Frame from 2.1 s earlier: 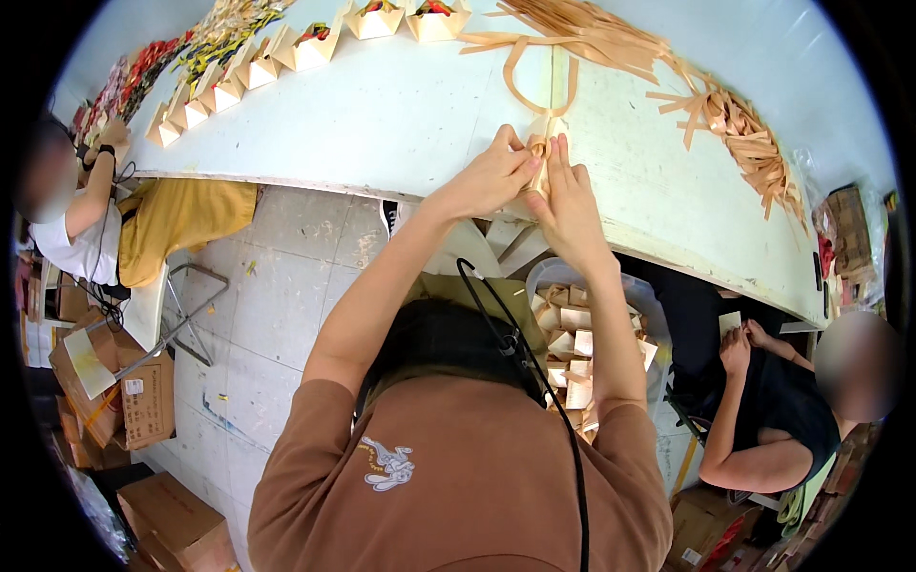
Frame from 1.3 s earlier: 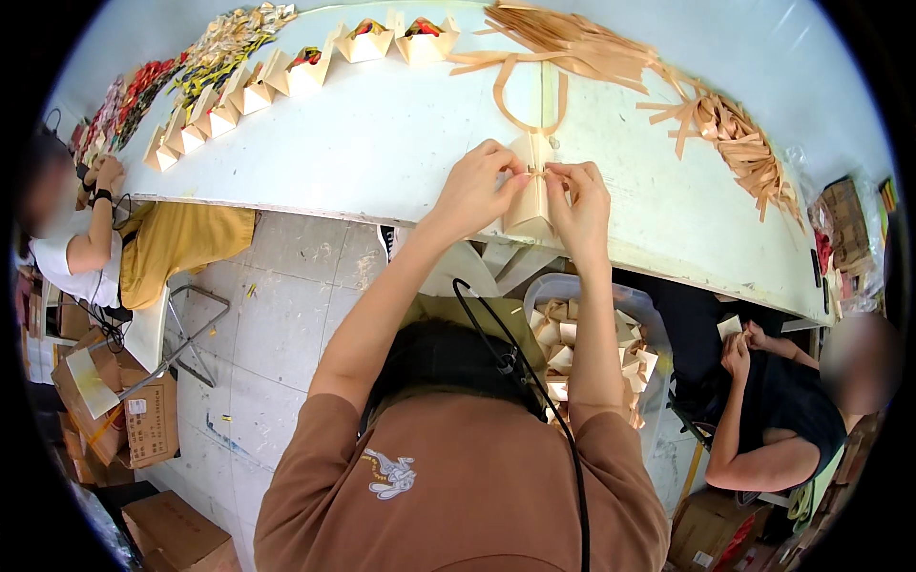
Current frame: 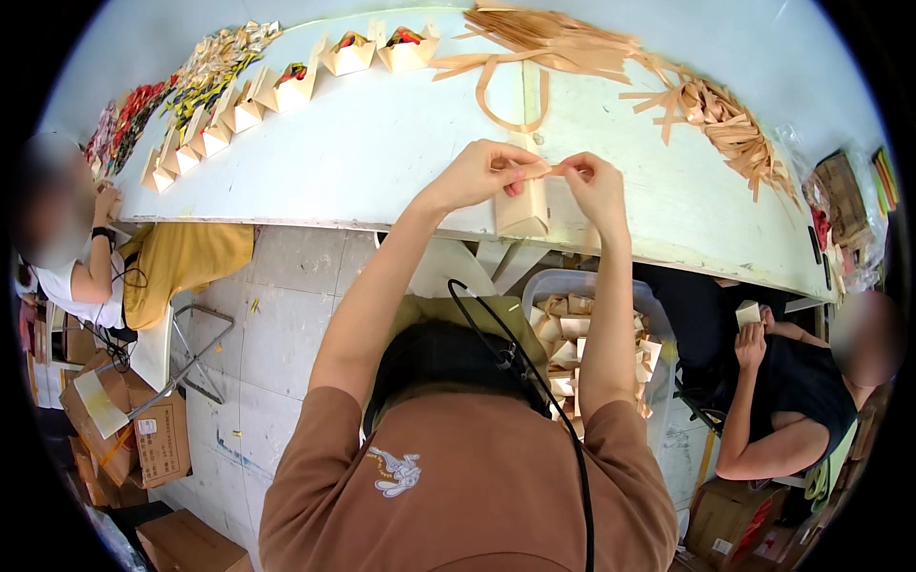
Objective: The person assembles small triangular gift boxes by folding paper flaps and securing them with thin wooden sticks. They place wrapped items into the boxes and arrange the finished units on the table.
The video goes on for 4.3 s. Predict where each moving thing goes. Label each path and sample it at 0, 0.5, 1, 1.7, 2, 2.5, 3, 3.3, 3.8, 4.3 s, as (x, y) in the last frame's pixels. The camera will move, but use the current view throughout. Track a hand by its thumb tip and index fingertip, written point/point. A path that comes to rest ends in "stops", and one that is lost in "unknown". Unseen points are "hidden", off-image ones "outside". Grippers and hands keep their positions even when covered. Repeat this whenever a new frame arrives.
closed cream gift box: (521, 194) (520, 196) (526, 207) (526, 214) (615, 305) hidden hidden hidden hidden hidden
tan ribbon bow: (538, 170) (541, 171) (532, 177) (534, 184) (644, 291) hidden hidden hidden hidden hidden
open cream candy box: (408, 50) (408, 50) (408, 50) (408, 50) (408, 50) (408, 50) (408, 50) (408, 50) (417, 52) (556, 172)
open cream candy box: (349, 53) (349, 53) (349, 53) (349, 53) (349, 53) (349, 53) (349, 53) (349, 53) (358, 59) (479, 141)
open cream candy box: (291, 87) (291, 87) (291, 87) (291, 87) (291, 87) (291, 87) (291, 87) (291, 87) (305, 92) (399, 158)
open cream candy box: (243, 110) (243, 110) (243, 110) (243, 110) (243, 110) (243, 110) (243, 110) (258, 97) (264, 101) (336, 149)
left hand: (530, 174)/(539, 169) (523, 167)/(505, 164) (533, 182)/(513, 177) (523, 184)/(507, 176) (579, 303)/(579, 289) (345, 125)/(340, 106) (253, 111)/(247, 107) (279, 95)/(262, 90) (285, 101)/(276, 100) (358, 171)/(359, 150)
right hand: (566, 167)/(565, 166) (543, 183)/(544, 174) (540, 174)/(544, 175) (545, 185)/(547, 188) (656, 313)/(654, 319) (547, 183)/(548, 148) (355, 89)/(344, 54) (378, 66)/(364, 42) (388, 75)/(386, 73) (506, 194)/(508, 172)

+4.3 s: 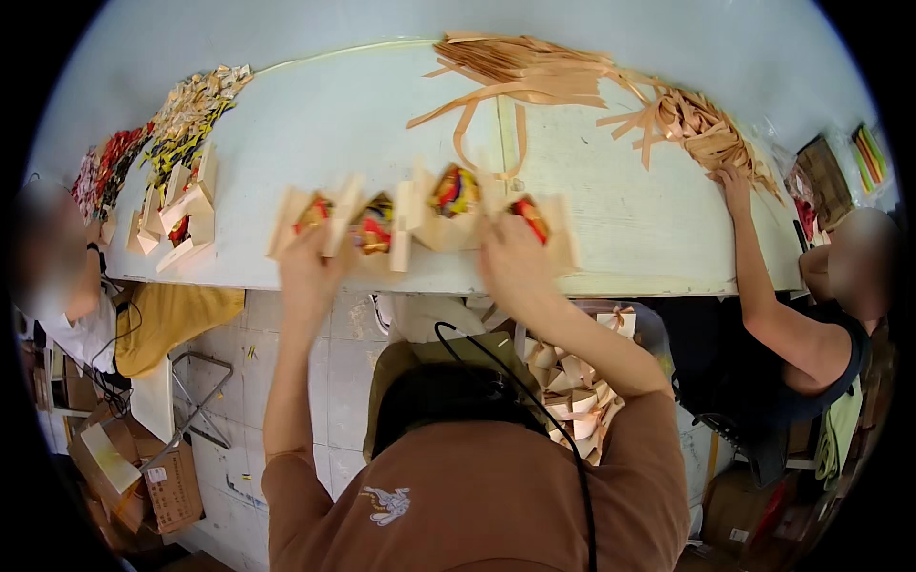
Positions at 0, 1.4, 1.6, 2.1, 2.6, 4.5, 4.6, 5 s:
open cream candy box: (534, 233) (728, 165) (728, 165) (728, 165) (728, 165) (728, 165) (728, 165) hidden
open cream candy box: (454, 204) (701, 158) stops
open cream candy box: (376, 232) (666, 163) stops
open cream candy box: (312, 222) (580, 116) (576, 124) (581, 136) (595, 142) (607, 138) stops
open cream candy box: (193, 186) (193, 186) (193, 186) (193, 186) (193, 186) (663, 239) (675, 238) (683, 217)
open cream candy box: (186, 235) (186, 235) (186, 235) (186, 235) (186, 235) (523, 225) (542, 219) (614, 187)
red wrapped candy: hidden (617, 138) (590, 112) (580, 137) hidden hidden hidden hidden
left hand: (337, 242)/(336, 220) (575, 147)/(585, 126) (579, 156)/(585, 141) (583, 164)/(588, 143) (593, 174)/(589, 175) (553, 268)/(573, 245) (573, 263)/(592, 241) (669, 226)/(664, 189)
right hand: (487, 249)/(486, 227) (614, 155)/(614, 135) (593, 112)/(598, 105) (573, 127)/(582, 132) (608, 168)/(596, 138) (706, 263)/(692, 251) (711, 261)/(698, 249) (717, 252)/(721, 237)

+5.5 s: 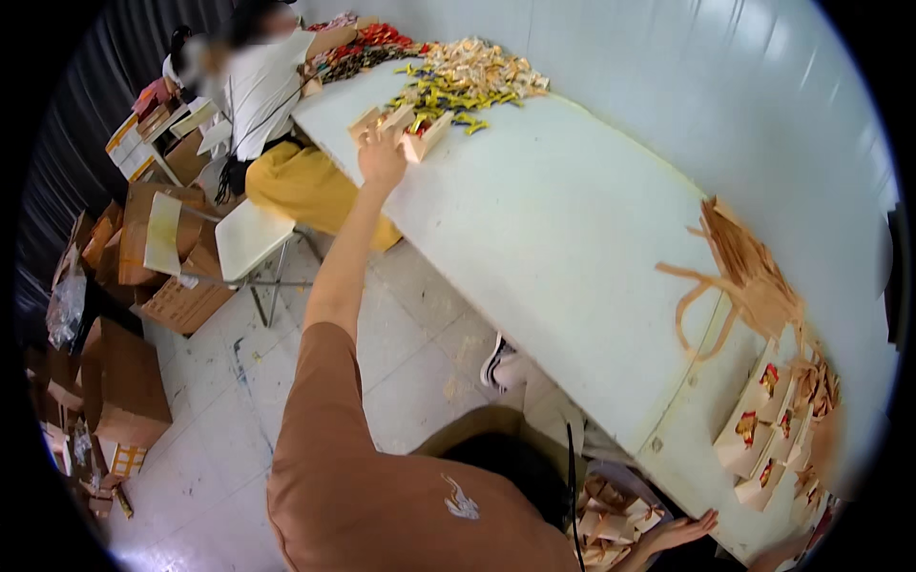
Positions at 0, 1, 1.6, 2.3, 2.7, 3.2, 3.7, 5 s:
open cream candy box: (421, 134) (608, 319) (625, 339) (620, 332) (632, 357) (622, 396) (626, 423) (608, 420)
open cream candy box: (374, 130) (557, 266) (561, 273) stops
tan ribbon strip: (694, 355) (690, 349) (697, 382) (704, 407) (702, 421) (702, 429) (694, 434) (691, 440)
left hand: (400, 148)/(395, 127) (556, 297)/(577, 280) (627, 368)/(654, 353) (627, 335)/(630, 330) (631, 366)/(638, 353) (616, 415)/(631, 398) (607, 407)/(617, 397) (592, 432)/(609, 414)
right hand: (692, 514)/(714, 510) (691, 354)/(701, 336) (639, 382)/(647, 365) (659, 351)/(649, 353) (647, 366)/(634, 368) (637, 405)/(621, 408) (634, 425)/(617, 441) (631, 426)/(621, 436)

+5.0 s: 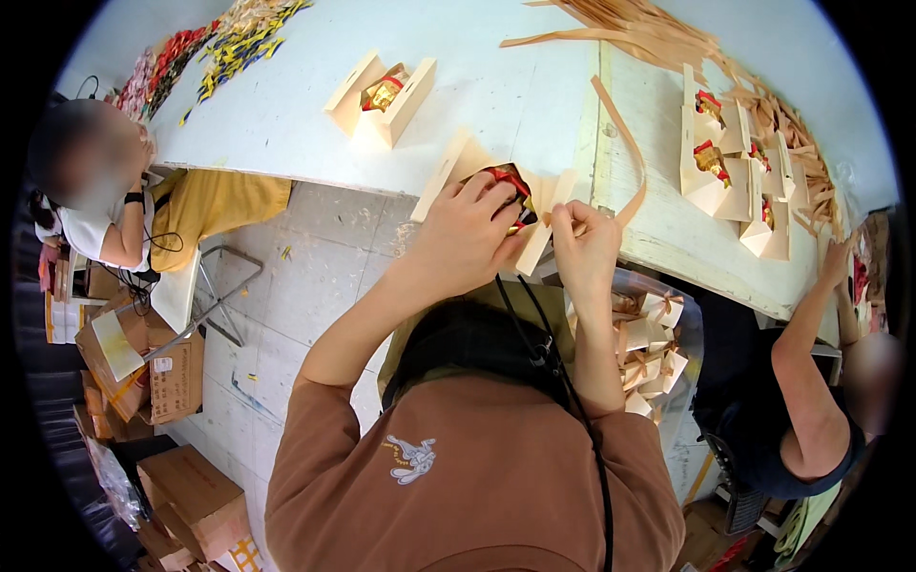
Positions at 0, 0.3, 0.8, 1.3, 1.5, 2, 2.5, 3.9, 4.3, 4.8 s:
open cream candy box: (497, 203) (505, 197) (530, 194) (529, 190) (535, 187) (531, 180) (557, 190) (545, 197) (559, 192) (560, 204)
tan ribbon strip: (638, 189) (641, 194) (651, 190) (654, 193) (658, 193) (665, 187) (565, 161) (513, 166) (561, 171) (563, 178)
left hand: (515, 234)/(520, 205) (503, 207)/(509, 177) (525, 201)/(534, 190) (524, 233)/(535, 209) (533, 216)/(536, 201) (589, 198)/(584, 195) (478, 127)/(474, 124) (393, 165)/(398, 136) (495, 174)/(492, 177) (491, 68)/(496, 99)
right hand: (558, 206)/(557, 224) (563, 198)/(560, 221) (585, 200)/(575, 220) (585, 199)/(578, 216) (586, 196)/(579, 214) (601, 190)/(589, 206) (628, 171)/(634, 175) (569, 154)/(593, 142) (621, 181)/(626, 197) (673, 139)/(668, 142)

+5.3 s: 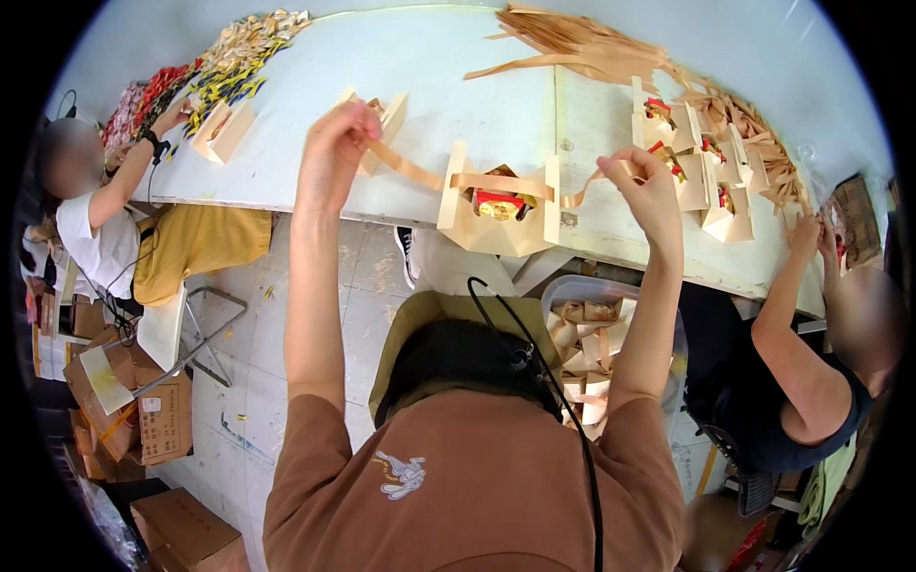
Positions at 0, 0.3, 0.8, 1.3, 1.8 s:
open cream candy box: (499, 206) (498, 208) (499, 209) (521, 207) (524, 203)
tan ribbon strip: (499, 183) (498, 184) (517, 183) (519, 181) (533, 170)
left hand: (353, 103)/(356, 127) (444, 99)/(448, 109) (553, 124)/(554, 119) (533, 106)/(534, 117) (528, 147)/(529, 146)
right hand: (602, 163)/(609, 173) (597, 138)/(613, 144) (524, 187)/(549, 142) (562, 108)/(556, 106) (530, 114)/(507, 127)

